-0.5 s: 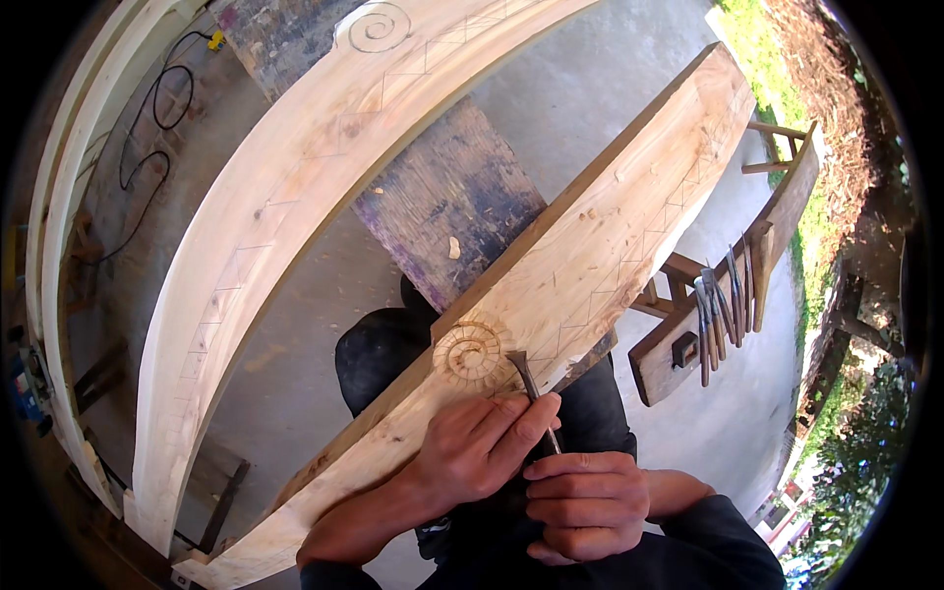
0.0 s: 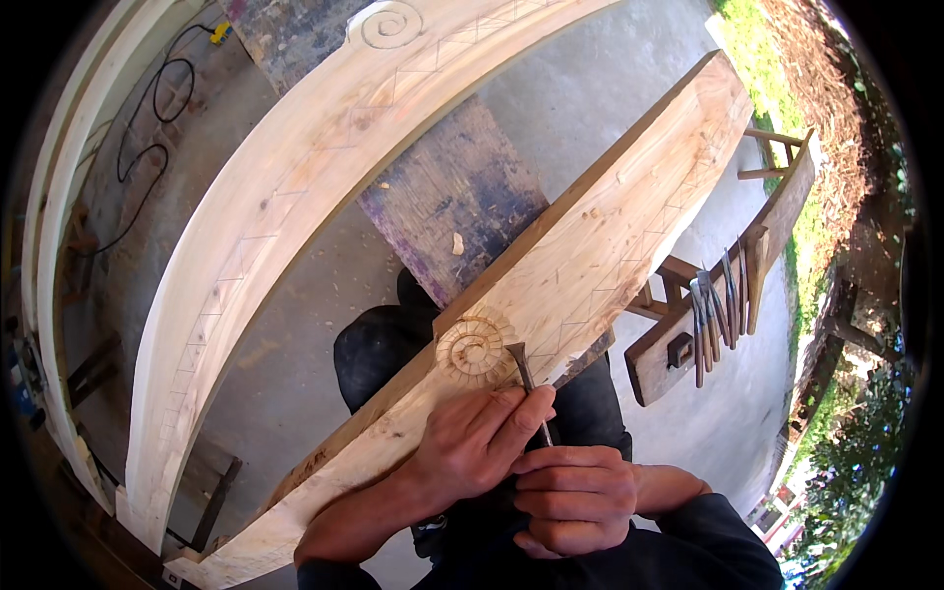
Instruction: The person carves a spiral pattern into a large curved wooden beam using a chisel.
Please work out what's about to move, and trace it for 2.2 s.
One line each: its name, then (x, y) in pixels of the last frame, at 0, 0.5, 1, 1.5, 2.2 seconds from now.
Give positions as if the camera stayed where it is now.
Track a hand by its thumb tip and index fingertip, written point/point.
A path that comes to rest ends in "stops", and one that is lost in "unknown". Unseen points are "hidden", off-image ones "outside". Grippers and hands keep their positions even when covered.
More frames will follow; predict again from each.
metal carving chisel with flared blade: (534, 398) (537, 398) (534, 417) (526, 414) (552, 267)
left hand: (541, 415)/(549, 381) (548, 413)/(554, 385) (539, 438)/(554, 413) (542, 440)/(549, 409) (524, 318)/(514, 289)
right hand: (509, 532)/(539, 516) (506, 538)/(542, 520) (465, 565)/(506, 538) (455, 582)/(491, 538) (633, 53)/(541, 146)

